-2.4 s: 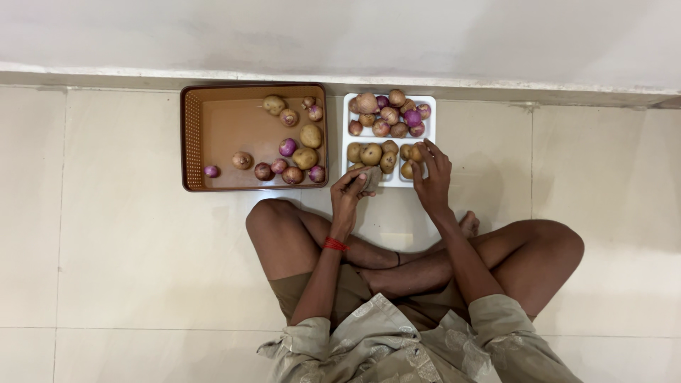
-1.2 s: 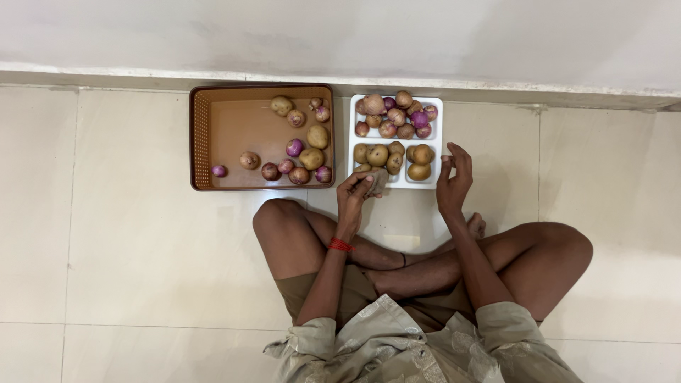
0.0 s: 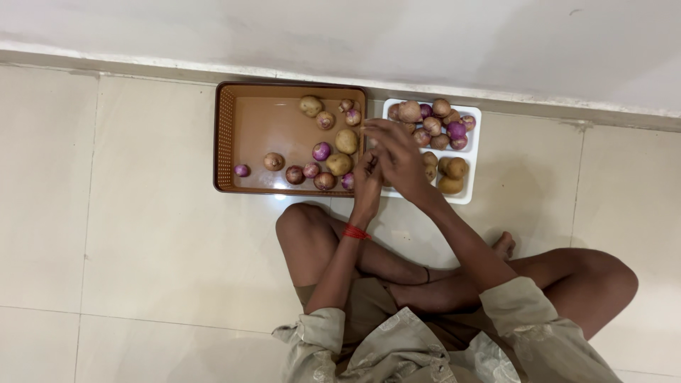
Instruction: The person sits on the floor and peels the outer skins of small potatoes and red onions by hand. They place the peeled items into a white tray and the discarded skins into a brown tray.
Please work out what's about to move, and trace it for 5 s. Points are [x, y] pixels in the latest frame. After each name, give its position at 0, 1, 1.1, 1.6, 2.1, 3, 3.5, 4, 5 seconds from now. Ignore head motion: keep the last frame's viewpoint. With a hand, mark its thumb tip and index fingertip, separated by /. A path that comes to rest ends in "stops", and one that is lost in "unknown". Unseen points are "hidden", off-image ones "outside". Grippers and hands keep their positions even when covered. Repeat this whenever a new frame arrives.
bright purple onion: [321, 151] hidden hidden [328, 137] [412, 159] [455, 175] [453, 176] [454, 175] [457, 171]
small grey scrubbing cloth: hidden [395, 161] [395, 162] [398, 159] [389, 171] [450, 176] [450, 178] hidden hidden
left hand: [383, 157]/[389, 154] [385, 155]/[385, 155] [388, 155]/[387, 154] [390, 167]/[388, 160] [389, 161]/[392, 159] [444, 190]/[453, 180] [437, 200]/[460, 183] [443, 202]/[465, 182] [450, 197]/[473, 180]
right hand: [379, 145]/[365, 131] [328, 153]/[317, 147] [329, 152]/[313, 146] [330, 140]/[323, 127] [426, 154]/[414, 141] [461, 180]/[455, 164] [462, 181]/[451, 166] [462, 178]/[451, 169] [463, 182]/[458, 161]

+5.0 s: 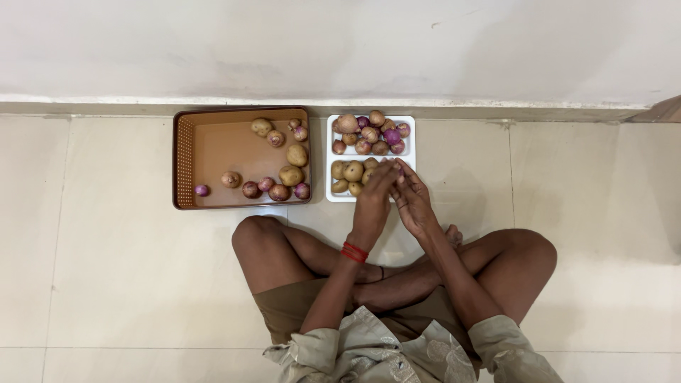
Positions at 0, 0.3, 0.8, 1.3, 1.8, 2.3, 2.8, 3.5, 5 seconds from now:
left hand: [384, 189]/[398, 170] [385, 178]/[393, 162] [388, 185]/[400, 167] [389, 178]/[397, 162] [387, 176]/[397, 161] [385, 175]/[392, 160] [384, 179]/[391, 164] [387, 189]/[398, 172] [382, 184]/[392, 172]
right hand: [400, 178]/[396, 161] [401, 178]/[397, 161] [402, 178]/[395, 165] [407, 170]/[395, 165] [406, 171]/[395, 158] [395, 179]/[395, 158] [391, 184]/[394, 161] [406, 174]/[399, 160] [391, 188]/[390, 166]

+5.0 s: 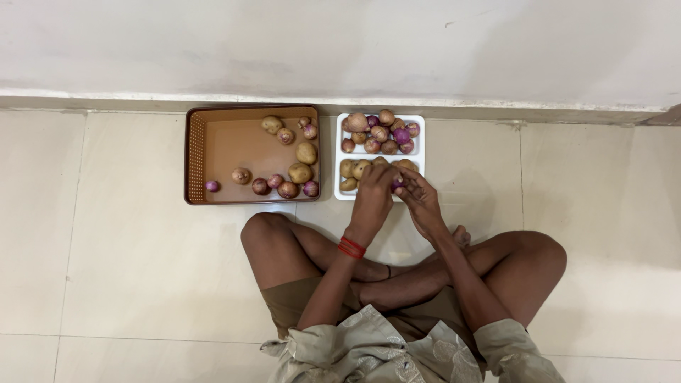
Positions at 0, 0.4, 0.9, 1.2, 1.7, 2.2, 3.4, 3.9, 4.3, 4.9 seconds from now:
small grey scrubbing cloth: hidden [390, 176] [389, 178] [392, 180] [397, 183] [402, 187] hidden hidden hidden [389, 179]
left hand: [388, 185]/[398, 174] [389, 182]/[396, 170] [385, 182]/[395, 167] [390, 185]/[398, 169] [391, 174]/[396, 165] [397, 197]/[410, 182] [391, 179]/[399, 168] [392, 172]/[396, 165] [392, 182]/[401, 169] [390, 173]/[392, 161]
right hand: [397, 190]/[397, 167] [407, 181]/[401, 168] [406, 183]/[400, 164] [401, 187]/[398, 167] [402, 190]/[400, 168] [415, 181]/[406, 166] [406, 185]/[402, 167] [405, 188]/[403, 168] [405, 185]/[403, 165] [410, 178]/[402, 167]

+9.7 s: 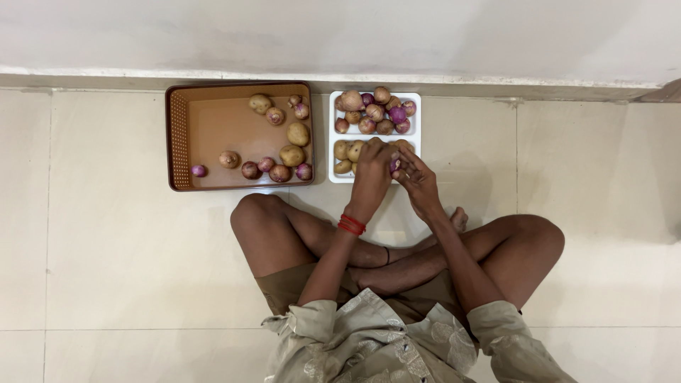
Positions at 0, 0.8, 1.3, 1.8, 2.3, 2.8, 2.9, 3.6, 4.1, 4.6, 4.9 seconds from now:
left hand: [388, 164]/[396, 149] [387, 164]/[398, 152] [393, 173]/[405, 157] [388, 171]/[400, 150] [389, 149]/[391, 145] [389, 164]/[402, 152] [388, 156]/[396, 145] [392, 176]/[405, 160] [390, 153]/[394, 146] [385, 157]/[393, 146] [388, 172]/[398, 157]
right hand: [393, 173]/[400, 146] [410, 160]/[399, 152] [403, 167]/[403, 147] [397, 169]/[403, 146] [401, 171]/[405, 146] [413, 163]/[405, 147] [409, 165]/[402, 148] [400, 171]/[407, 144] [405, 164]/[403, 143] [403, 166]/[402, 146] [399, 169]/[401, 147]

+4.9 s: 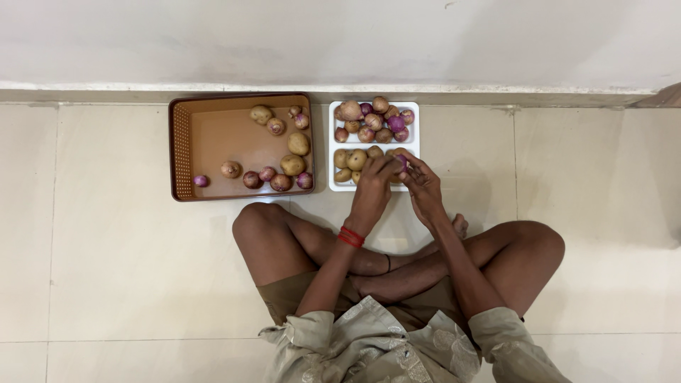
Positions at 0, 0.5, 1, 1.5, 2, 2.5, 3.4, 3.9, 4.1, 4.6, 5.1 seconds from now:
small grey scrubbing cloth: [393, 167] [392, 166] [391, 165] [390, 164] [378, 165] [378, 157] [391, 163] [401, 157] [401, 159] [397, 158] hidden
left hand: [389, 178]/[399, 164] [384, 175]/[397, 160] [389, 177]/[402, 158] [389, 162]/[394, 154] [383, 162]/[386, 154] [371, 151]/[370, 142] [391, 167]/[400, 153] [401, 177]/[409, 165] [397, 169]/[405, 159] stops
right hand: [401, 176]/[403, 154] [393, 178]/[395, 156] [395, 178]/[400, 156] [409, 167]/[405, 150] [413, 165]/[406, 150] [418, 162]/[407, 152] [410, 167]/[404, 151] [406, 174]/[408, 152] stops

